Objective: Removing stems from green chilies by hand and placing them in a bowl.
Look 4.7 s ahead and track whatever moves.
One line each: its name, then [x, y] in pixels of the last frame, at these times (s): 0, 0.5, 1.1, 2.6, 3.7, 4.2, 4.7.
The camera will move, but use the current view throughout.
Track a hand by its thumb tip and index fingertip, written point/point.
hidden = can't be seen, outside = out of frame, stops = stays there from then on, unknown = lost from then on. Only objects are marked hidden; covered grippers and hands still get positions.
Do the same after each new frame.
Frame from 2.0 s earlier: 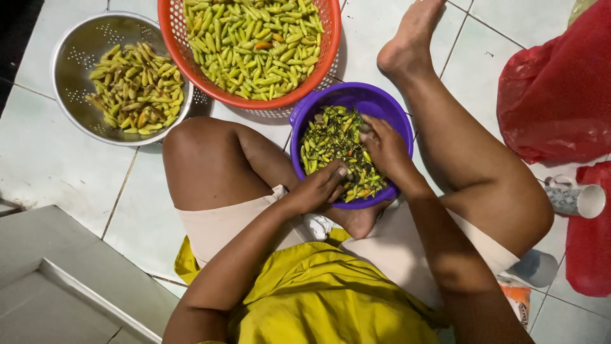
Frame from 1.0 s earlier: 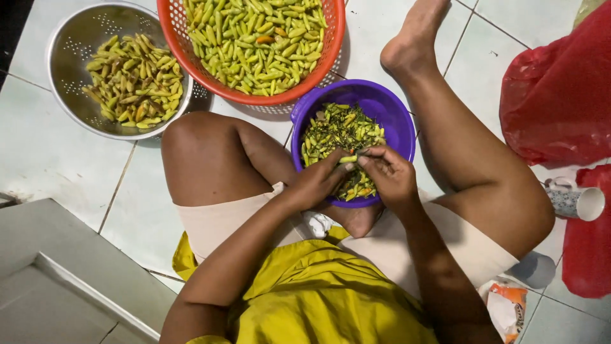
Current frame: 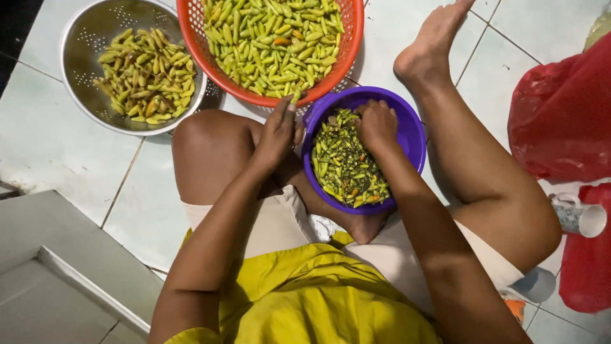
green chili: hidden [358, 160] [348, 186] hidden hidden hidden hidden
green chili: hidden hidden hidden hidden hidden [349, 114] [346, 169]
left hand: [290, 109]/[299, 97] [347, 169]/[351, 153] [341, 185]/[347, 188] [294, 102]/[303, 104] [336, 172]/[344, 166] [307, 118]/[304, 93] [347, 174]/[344, 165]
right hand: [357, 122]/[358, 117] [366, 168]/[358, 155] [358, 189]/[355, 189] [387, 131]/[393, 118] [369, 142]/[369, 129] [354, 123]/[356, 116] [357, 172]/[357, 165]

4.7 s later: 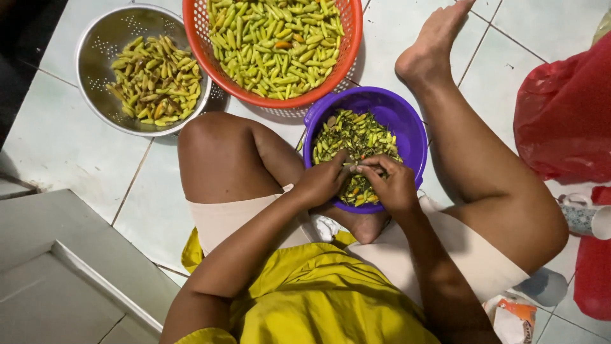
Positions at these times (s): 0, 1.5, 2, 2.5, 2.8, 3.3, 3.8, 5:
purple plastic bowl: [366, 149] [366, 149] [366, 149] [366, 149] [366, 149] [393, 143] [371, 144] [371, 144]
green chili: [349, 167] [346, 219] [339, 217] [340, 214] [341, 217] hidden hidden hidden
left hand: [350, 172]/[347, 164] [340, 222]/[344, 227] [338, 221]/[339, 228] [341, 220]/[342, 225] [346, 223]/[340, 224] [344, 228]/[337, 236] [335, 208]/[346, 213] [364, 182]/[367, 171]
right hand: [360, 170]/[360, 163] [299, 148]/[300, 148] [305, 146]/[302, 146] [310, 163]/[312, 166] [306, 152]/[302, 149] [330, 172]/[335, 147] [336, 151]/[329, 139] [380, 176]/[383, 169]

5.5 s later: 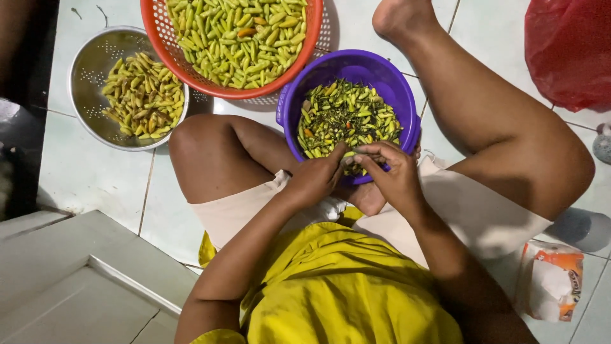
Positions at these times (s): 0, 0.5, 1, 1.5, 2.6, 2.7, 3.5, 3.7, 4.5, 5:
green chili: [348, 155] [349, 155] [348, 159] [324, 145] hidden hidden hidden hidden hidden hidden
green chili: hidden hidden hidden hidden [336, 159] [335, 160] [329, 173] [332, 174] hidden hidden
left hand: [343, 168]/[343, 144] [342, 165]/[345, 146] [340, 169]/[347, 158] [326, 152]/[329, 152] [329, 154]/[333, 158] [330, 154]/[333, 159] [328, 161]/[337, 167] [329, 160]/[336, 167] [327, 154]/[341, 148] [325, 169]/[343, 165]
right hand: [357, 159]/[357, 151] [360, 160]/[358, 152] [374, 152]/[368, 150] [368, 154]/[364, 144] [350, 162]/[347, 162] [347, 162]/[344, 161] [359, 163]/[357, 149] [355, 156]/[353, 134] [332, 159]/[324, 150] [306, 104]/[305, 97]

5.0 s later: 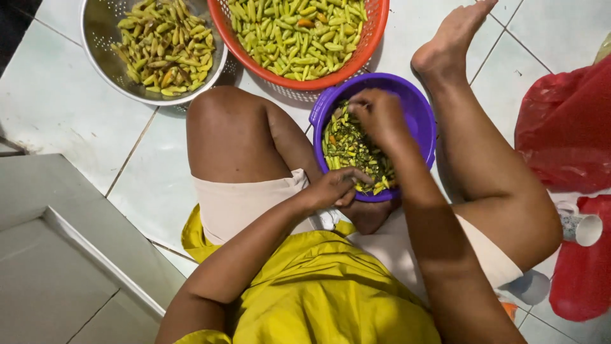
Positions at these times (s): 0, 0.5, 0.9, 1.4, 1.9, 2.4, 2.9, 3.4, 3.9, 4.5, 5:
green chili: hidden hidden hidden hidden [371, 182] [354, 197] [350, 205] [349, 205] [349, 204] hidden hidden
left hand: [352, 180]/[370, 181] [353, 189]/[369, 191] [351, 190]/[365, 194] [351, 193]/[363, 197] [350, 190]/[360, 193] [350, 201]/[363, 198] [344, 207]/[361, 208] [346, 207]/[355, 214] [344, 204]/[358, 199] [350, 193]/[365, 194] [341, 189]/[358, 191]
right hand: [352, 113]/[352, 106] [350, 134]/[356, 126] [380, 166]/[379, 153] [367, 145]/[365, 138] [378, 186]/[372, 180] [363, 203]/[364, 194] [356, 209]/[356, 203] [369, 164]/[365, 154] [352, 165]/[355, 154] [363, 190]/[366, 184] [363, 191]/[361, 189]

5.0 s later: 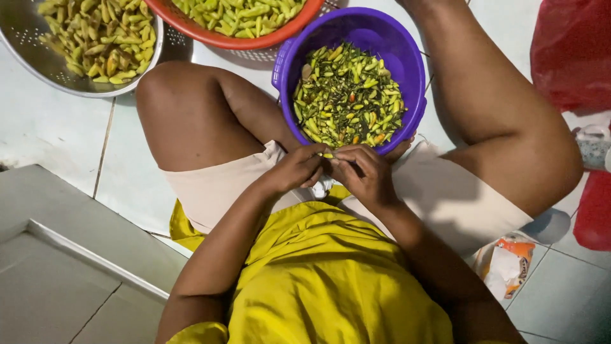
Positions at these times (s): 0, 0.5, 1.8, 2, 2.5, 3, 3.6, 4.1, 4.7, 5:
green chili: hidden hidden hidden hidden [322, 149] [321, 155] [329, 161] [325, 158] [329, 155] [324, 155]
left hand: [317, 161]/[335, 160] [318, 164]/[332, 156] [318, 157]/[330, 159] [316, 155]/[331, 158] [315, 155]/[332, 155] [316, 159]/[336, 156] [319, 164]/[339, 158] [320, 162]/[332, 150] [319, 162]/[334, 148] [317, 159]/[330, 145]
right hand: [337, 160]/[335, 159] [329, 161]/[330, 158] [372, 108]/[368, 94] [368, 131]/[369, 112] [330, 152]/[330, 148] [327, 159]/[329, 153] [336, 154]/[331, 160] [336, 162]/[335, 153] [340, 157]/[335, 153] [356, 147]/[347, 144]

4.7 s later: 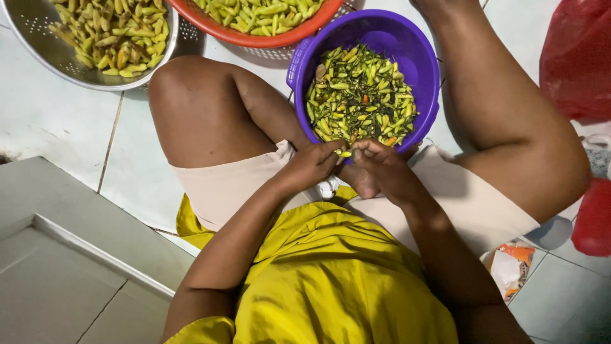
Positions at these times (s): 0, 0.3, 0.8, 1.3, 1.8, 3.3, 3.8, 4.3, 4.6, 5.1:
green chili: hidden hidden hidden [348, 146] [333, 141] [334, 159] stops
green chili: hidden hidden hidden hidden hidden hidden hidden [378, 111] [355, 133] [359, 128]
left hand: [334, 160]/[348, 146] [331, 157]/[344, 144] [331, 152]/[343, 141] [330, 146]/[341, 137] [332, 148]/[340, 135] [334, 165]/[344, 157] [333, 162]/[343, 150] [335, 162]/[343, 150] [342, 169]/[353, 155] [338, 162]/[348, 168]
right hand: [355, 156]/[349, 151] [373, 146]/[364, 143] [344, 90]/[344, 80] [361, 149]/[355, 138] [343, 143]/[341, 137] [345, 157]/[344, 153] [372, 82]/[373, 75] [386, 106]/[377, 96] [361, 131]/[356, 111] [378, 114]/[357, 112]

